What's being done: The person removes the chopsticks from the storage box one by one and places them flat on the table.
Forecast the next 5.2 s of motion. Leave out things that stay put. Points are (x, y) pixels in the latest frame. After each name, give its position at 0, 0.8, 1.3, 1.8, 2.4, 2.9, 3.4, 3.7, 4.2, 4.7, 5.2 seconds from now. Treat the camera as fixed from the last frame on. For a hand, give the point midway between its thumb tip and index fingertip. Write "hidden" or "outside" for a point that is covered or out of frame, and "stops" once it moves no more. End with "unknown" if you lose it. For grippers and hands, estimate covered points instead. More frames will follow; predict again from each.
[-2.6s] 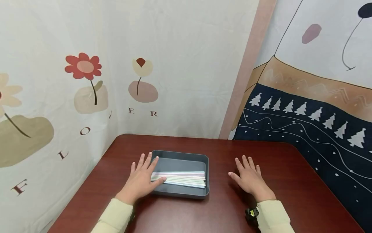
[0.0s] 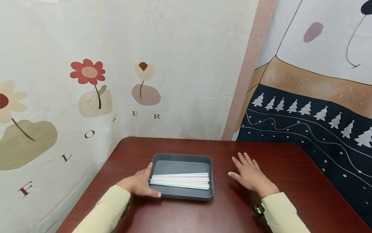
right hand: (226, 166) (209, 169) (200, 167) (186, 169) (181, 170) (177, 171) (176, 173) (176, 174) (177, 172) stops

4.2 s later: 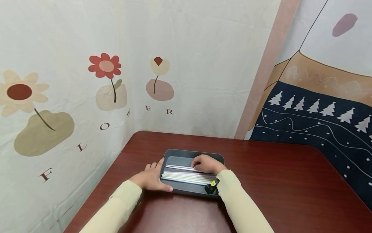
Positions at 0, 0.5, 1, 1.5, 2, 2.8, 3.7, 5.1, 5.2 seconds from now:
light blue chopstick: (193, 168) (193, 168) (194, 167) (194, 164) (198, 159) (236, 160) (257, 163) stops
right hand: (188, 169) (188, 169) (188, 168) (189, 164) (194, 160) (232, 161) (253, 164) (220, 154) (214, 154)

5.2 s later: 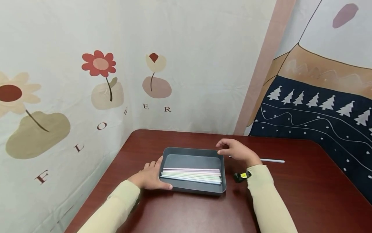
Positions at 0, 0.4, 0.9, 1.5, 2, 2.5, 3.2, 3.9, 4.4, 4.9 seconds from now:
pink chopstick: hidden (191, 169) (191, 169) (191, 169) (192, 166) (191, 166) (192, 156) (218, 156) (245, 158) (256, 163)
right hand: (213, 151) (194, 156) (186, 162) (186, 168) (186, 167) (186, 167) (187, 157) (214, 157) (241, 160) (251, 164)

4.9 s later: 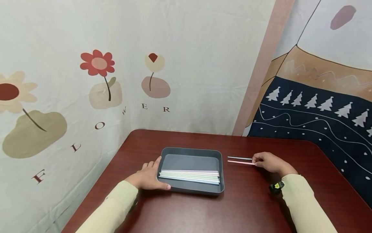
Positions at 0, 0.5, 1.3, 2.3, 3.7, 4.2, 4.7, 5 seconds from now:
right hand: (250, 165) (250, 166) (250, 166) (205, 155) (182, 168) stops

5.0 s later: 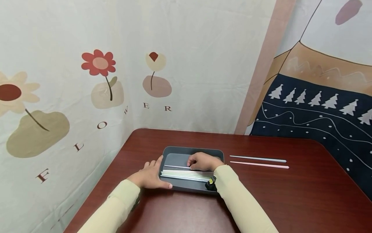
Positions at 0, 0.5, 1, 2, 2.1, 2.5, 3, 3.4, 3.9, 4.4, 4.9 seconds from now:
lavender chopstick: (190, 168) (190, 167) (191, 164) (212, 156) (218, 156) (241, 160) (258, 169) (259, 171) stops
right hand: (184, 168) (184, 168) (184, 166) (207, 157) (213, 158) (236, 161) (253, 170) (254, 172) (254, 172) (242, 164) (213, 158)

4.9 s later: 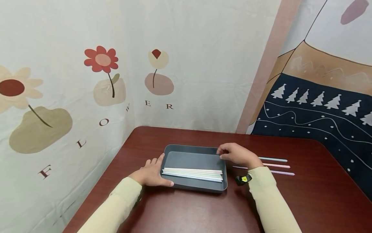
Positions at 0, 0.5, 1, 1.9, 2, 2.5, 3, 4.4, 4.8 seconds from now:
cream chopstick: hidden hidden (191, 169) (193, 167) (193, 167) (193, 166) (194, 161) (237, 163) (256, 167)
right hand: (214, 157) (193, 160) (186, 167) (187, 168) (187, 169) (187, 167) (188, 162) (232, 164) (250, 168)

